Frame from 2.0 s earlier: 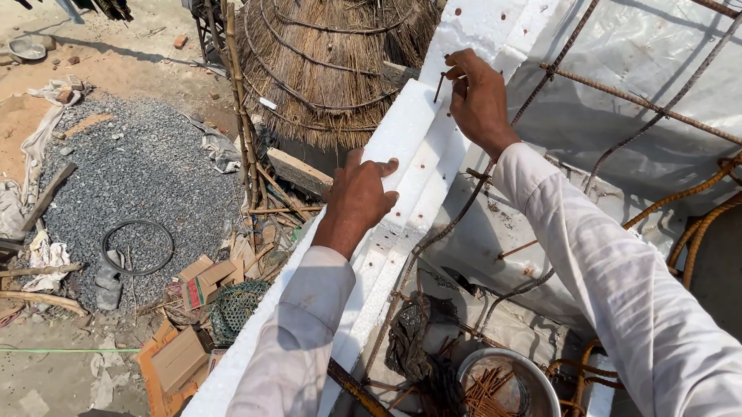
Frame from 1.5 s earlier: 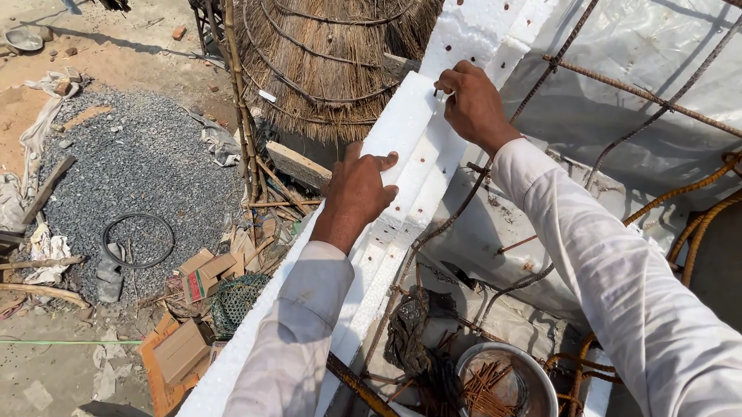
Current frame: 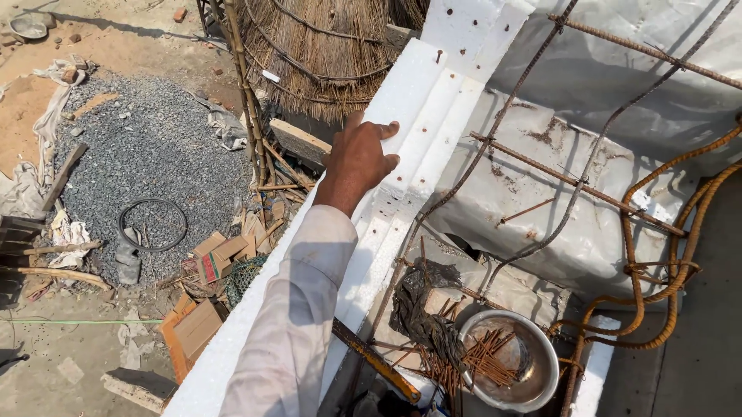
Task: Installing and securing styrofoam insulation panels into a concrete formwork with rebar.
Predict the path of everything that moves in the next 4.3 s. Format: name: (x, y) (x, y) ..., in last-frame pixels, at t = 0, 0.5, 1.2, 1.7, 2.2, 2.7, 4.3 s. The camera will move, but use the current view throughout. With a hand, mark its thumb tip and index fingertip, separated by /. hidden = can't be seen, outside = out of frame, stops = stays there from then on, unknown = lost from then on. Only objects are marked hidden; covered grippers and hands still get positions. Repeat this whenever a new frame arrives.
claw hammer with black handle: (400, 402) (406, 387) (495, 90) (496, 90) (494, 84) (488, 94) hidden

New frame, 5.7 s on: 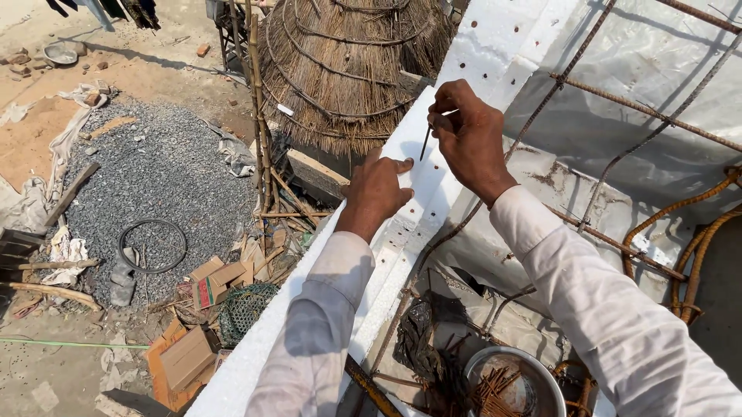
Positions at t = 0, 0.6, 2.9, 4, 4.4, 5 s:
claw hammer with black handle: hidden hidden hidden (512, 198) (500, 194) (495, 195)
right hand: (437, 114)/(441, 98) (432, 117)/(430, 100) (475, 415)/(466, 390) (475, 172)/(474, 142) (470, 175)/(468, 143) (472, 164)/(476, 117)

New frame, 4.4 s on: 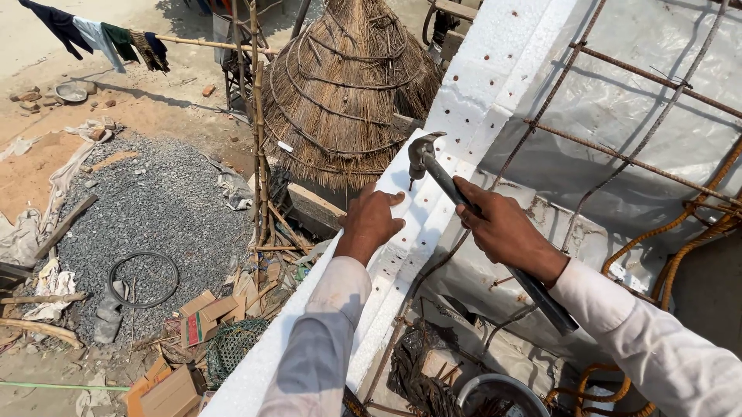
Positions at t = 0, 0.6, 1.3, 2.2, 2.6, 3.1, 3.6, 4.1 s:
claw hammer with black handle: (485, 226) (479, 227) (474, 232) (481, 239) (481, 241) (474, 237) (480, 231) (476, 218)
right hand: (458, 208)/(456, 180) (458, 198)/(462, 158) (457, 214)/(459, 178) (455, 219)/(458, 193) (457, 225)/(456, 193) (450, 217)/(449, 188) (454, 212)/(453, 188) (455, 209)/(452, 177)

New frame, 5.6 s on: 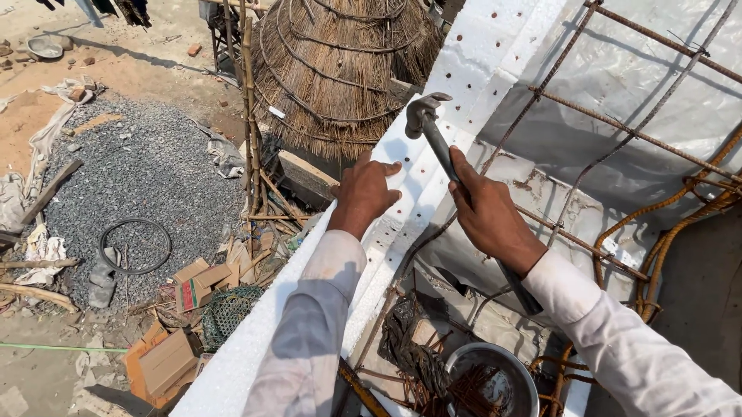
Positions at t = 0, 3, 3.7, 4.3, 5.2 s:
claw hammer with black handle: (470, 197) (388, 401) stops
left hand: (397, 198)/(397, 167) (388, 194)/(380, 160) (383, 196)/(371, 165) (391, 222)/(371, 165) (390, 221)/(368, 164)
right hand: (455, 177)/(459, 137) (643, 289)/(616, 274) (383, 361)/(378, 357) (394, 381)/(394, 373) (453, 335)/(432, 311)

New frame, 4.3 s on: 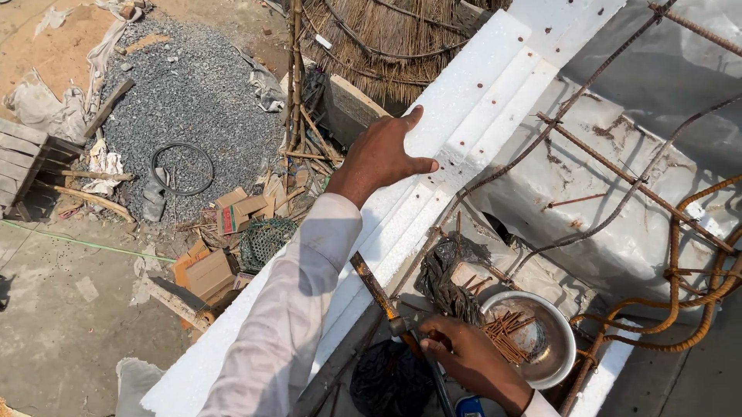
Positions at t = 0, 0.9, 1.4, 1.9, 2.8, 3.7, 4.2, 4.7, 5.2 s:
long rusty nail: hidden hidden (521, 256) (474, 123) (448, 104) (443, 102) (438, 110) (437, 115) (435, 120)
right hand: (423, 340)/(423, 332) (485, 301)/(465, 276) (565, 273)/(563, 272) (475, 123)/(470, 121) (454, 93)/(457, 55) (451, 87)/(452, 53) (447, 94)/(443, 62) (446, 103)/(446, 74) (450, 109)/(443, 96)

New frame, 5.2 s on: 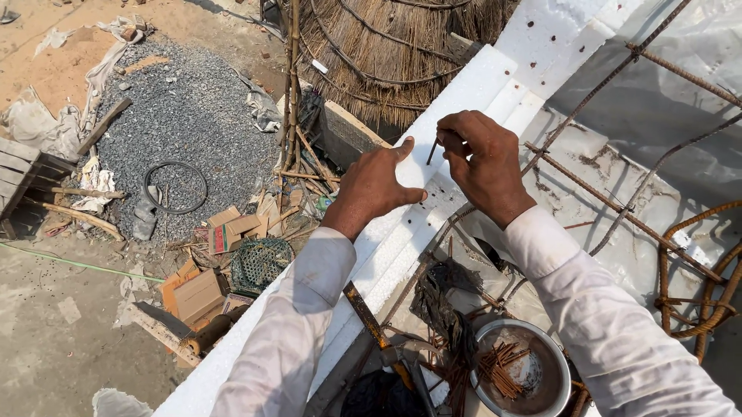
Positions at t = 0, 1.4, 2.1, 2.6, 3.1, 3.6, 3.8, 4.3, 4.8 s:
long rusty nail: (434, 148) (433, 168) (428, 165) stops
long rusty nail: hidden hidden hidden hidden hidden hidden hidden (454, 160) (424, 136)
left hand: (423, 201)/(408, 138) (421, 205)/(408, 141) (421, 197)/(407, 135) (422, 201)/(409, 137) (422, 200)/(407, 136) (421, 197)/(404, 133) (422, 202)/(406, 139) (425, 205)/(407, 138) (423, 201)/(395, 154)
right hand: (448, 137)/(442, 124) (455, 187)/(433, 168) (471, 266)/(464, 256) (484, 311)/(478, 301) (465, 322)/(453, 305) (452, 280)/(449, 264) (464, 277)/(460, 264) (484, 145)/(495, 135) (436, 119)/(435, 111)

